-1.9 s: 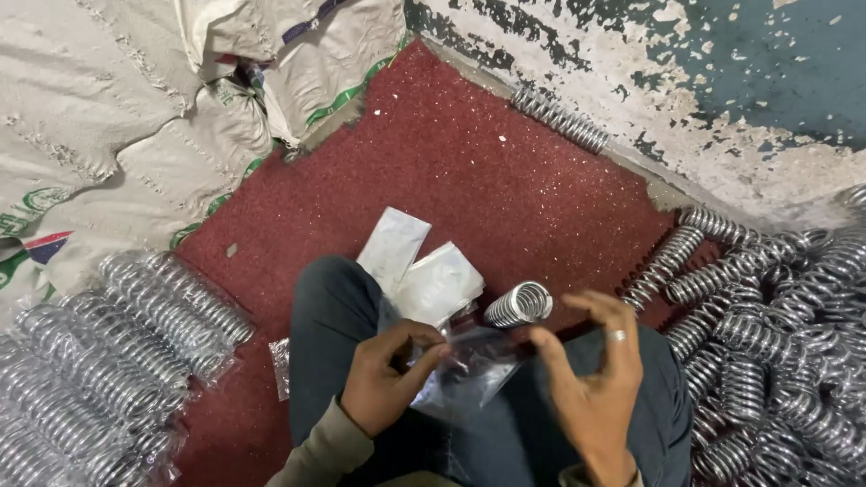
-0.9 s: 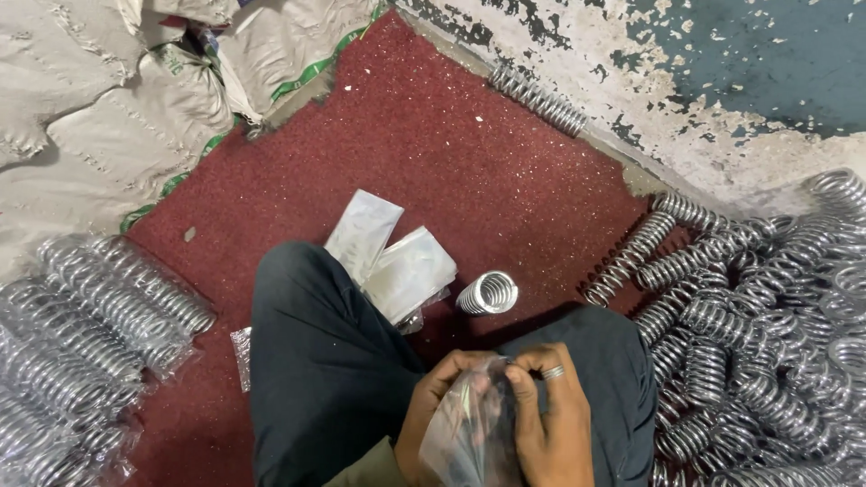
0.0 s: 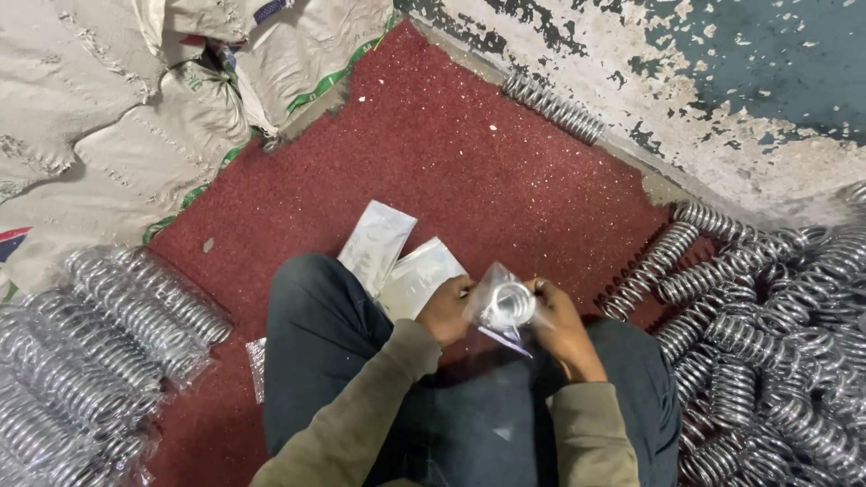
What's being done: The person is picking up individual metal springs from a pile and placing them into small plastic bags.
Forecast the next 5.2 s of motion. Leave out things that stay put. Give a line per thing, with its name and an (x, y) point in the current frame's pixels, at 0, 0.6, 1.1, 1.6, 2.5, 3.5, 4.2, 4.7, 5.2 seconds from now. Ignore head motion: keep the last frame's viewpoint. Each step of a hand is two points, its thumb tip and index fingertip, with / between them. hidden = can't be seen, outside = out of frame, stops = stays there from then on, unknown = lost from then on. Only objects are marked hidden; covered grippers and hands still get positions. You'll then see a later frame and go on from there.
chrome coil spring: (506, 306) (504, 312) (481, 323) (205, 264) stops
clear plastic bag: (503, 308) (503, 300) (493, 315) (219, 262) (205, 258) stops
chrome coil spring: (553, 108) (553, 108) (553, 108) (553, 108) (553, 108) (490, 307) (481, 302) stops
clear plastic bag: hidden hidden hidden hidden hidden (366, 169) (453, 418) (475, 429) (474, 390)
left hand: (487, 288)/(484, 300) (491, 331)/(484, 291) (465, 329)/(488, 329) (250, 325)/(180, 268) (372, 236)/(344, 231) (339, 182)/(334, 185) (481, 389)/(482, 372) (448, 378)/(468, 408) (456, 334)/(481, 324)
right hand: (519, 299)/(514, 294) (507, 337)/(510, 307) (515, 339)/(509, 322) (515, 411)/(504, 397) (516, 163)/(556, 119) (455, 326)/(467, 298) (488, 380)/(485, 395) (506, 373)/(504, 395) (499, 329)/(497, 332)

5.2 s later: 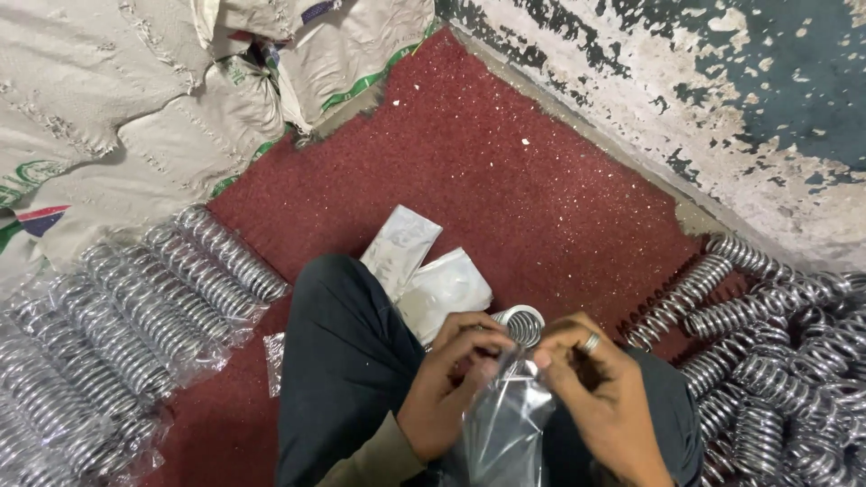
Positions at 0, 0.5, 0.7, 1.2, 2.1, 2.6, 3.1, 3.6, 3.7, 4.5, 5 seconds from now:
chrome coil spring: (517, 326) (517, 326) (517, 326) (517, 326) (509, 320) (494, 400) (235, 300) (247, 256) (233, 254) hidden hidden
clear plastic bag: (505, 419) (480, 428) (544, 382) (502, 318) (510, 314) (505, 394) (269, 291) (256, 257) (244, 257) hidden hidden
row of bagged springs: (115, 345) (115, 345) (115, 345) (115, 345) (115, 345) (115, 345) (115, 345) (115, 345) (86, 352) (8, 390) outside
left hand: (491, 361)/(514, 351) (493, 337)/(495, 346) (507, 309)/(504, 317) (470, 308)/(470, 312) (515, 398)/(492, 325) (545, 466)/(568, 383) (227, 299)/(234, 244) (282, 260)/(285, 254) (271, 260)/(277, 256) (231, 281)/(231, 286) (53, 467)/(48, 475)
right hand: (534, 359)/(531, 361) (537, 362)/(532, 369) (552, 311)/(549, 323) (511, 316)/(515, 327) (513, 374)/(516, 332) (553, 405)/(571, 350) (326, 356)/(291, 318) (252, 343)/(223, 326) (254, 342)/(206, 313) (181, 358)/(191, 323) (73, 442)/(65, 413)

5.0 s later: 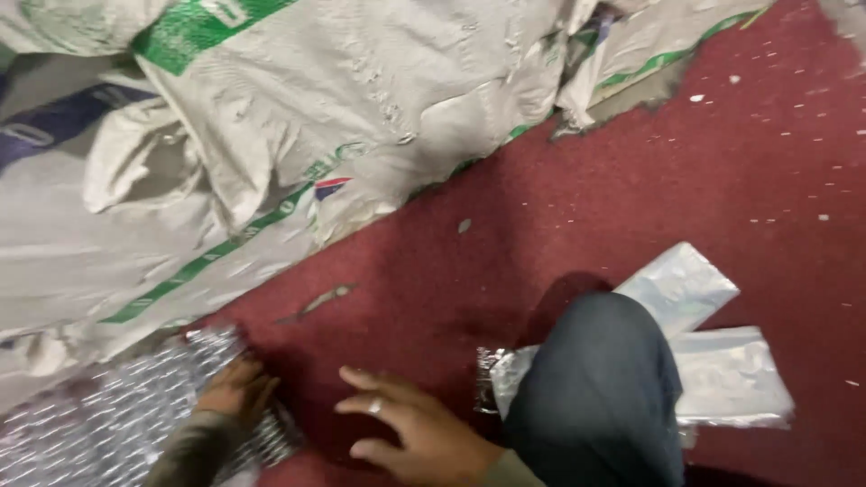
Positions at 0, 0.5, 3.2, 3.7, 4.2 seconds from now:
row of bagged springs: (129, 419) (215, 407) stops
wide stack of plastic bags: (728, 377) (706, 376) outside stops
left hand: (276, 382)/(270, 384) (428, 412)/(392, 390) unknown
right hand: (354, 450)/(340, 407) (655, 357)/(638, 310) outside outside outside

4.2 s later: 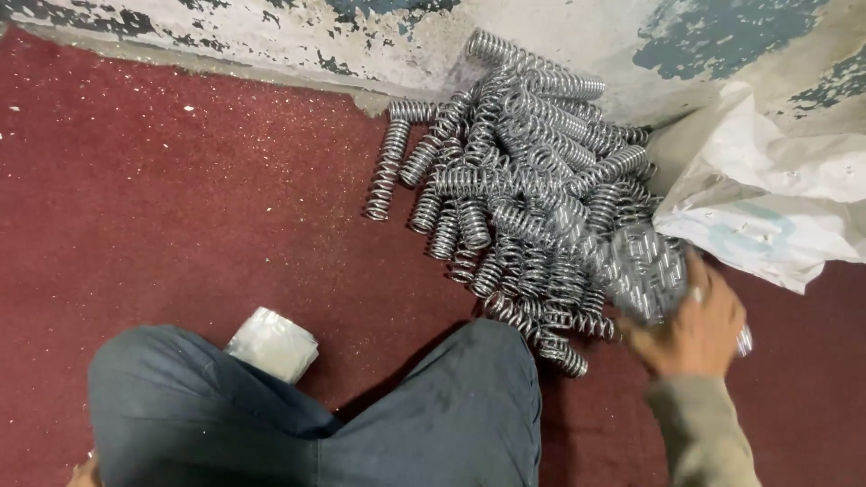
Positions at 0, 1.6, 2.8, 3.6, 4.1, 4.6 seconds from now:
chrome coil spring: hidden (518, 330) (363, 353) (351, 362) (359, 367) (359, 367)
clear plastic bag: hidden hidden hidden hidden (270, 429) outside
left hand: (74, 293)/(68, 291) outside (195, 485)/(184, 467) (191, 350)/(179, 341) (261, 435)/(260, 437) outside
right hand: (616, 304)/(687, 260) (504, 330)/(504, 277) (371, 373)/(386, 327) (337, 379)/(342, 329) (301, 426)/(296, 402) (447, 377)/(437, 372)

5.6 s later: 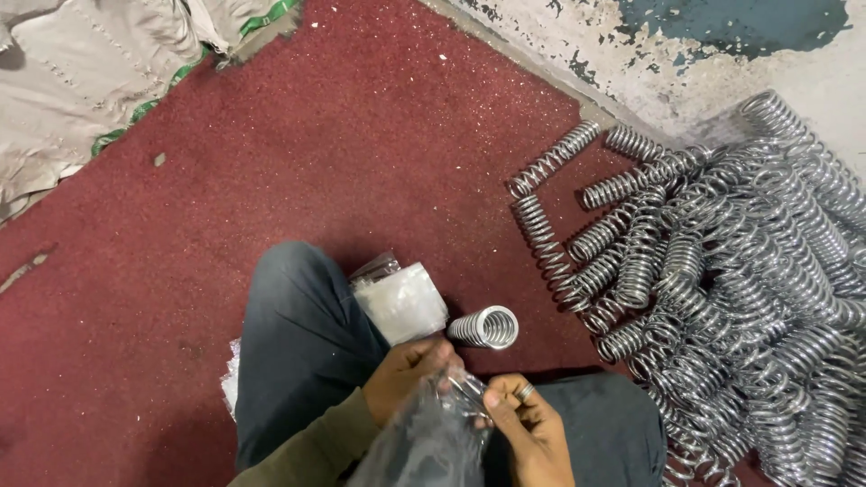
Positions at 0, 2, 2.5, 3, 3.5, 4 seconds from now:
chrome coil spring: (483, 327) (483, 327) (494, 328) (479, 343) (471, 366) (229, 282)
clear plastic bag: (430, 436) (525, 336) (511, 319) (480, 333) (475, 352) (248, 274)
left hand: (450, 349)/(453, 382) (473, 365)/(471, 367) (462, 354)/(473, 302) (481, 396)/(464, 326) (526, 405)/(539, 407) (278, 320)/(257, 282)
right hand: (494, 393)/(491, 401) (539, 315)/(545, 301) (514, 345)/(513, 311) (485, 378)/(492, 338) (523, 398)/(557, 340) (338, 420)/(346, 351)

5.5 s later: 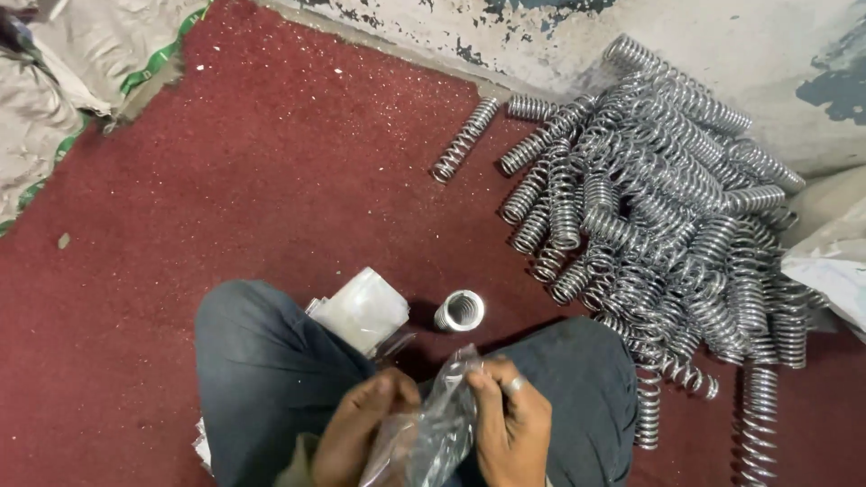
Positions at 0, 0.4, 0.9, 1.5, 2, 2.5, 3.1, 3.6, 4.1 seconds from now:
chrome coil spring: (460, 311) (460, 311) (460, 311) (460, 327) (446, 297) (450, 331) (91, 296) (110, 287) (110, 287)
clear plastic bag: (430, 430) (419, 428) (448, 338) (471, 312) (447, 296) (450, 331) (88, 294) (105, 285) (105, 285)
chrome coil spring: (648, 406) (648, 406) (648, 406) (648, 406) (648, 406) (648, 406) (650, 381) (617, 373) (480, 316)
left hand: (389, 381)/(412, 403) (426, 361)/(423, 413) (450, 275)/(454, 288) (445, 329)/(449, 304) (452, 359)/(426, 302) (492, 390)/(472, 333) (138, 296)/(38, 305) (370, 323)/(344, 289) (338, 280)/(335, 273)
right hand: (477, 371)/(468, 390) (463, 395)/(468, 412) (480, 277)/(477, 291) (468, 322)/(464, 300) (456, 334)/(448, 312) (475, 344)/(473, 311) (644, 374)/(671, 372) (635, 349)/(640, 326) (444, 331)/(470, 295)

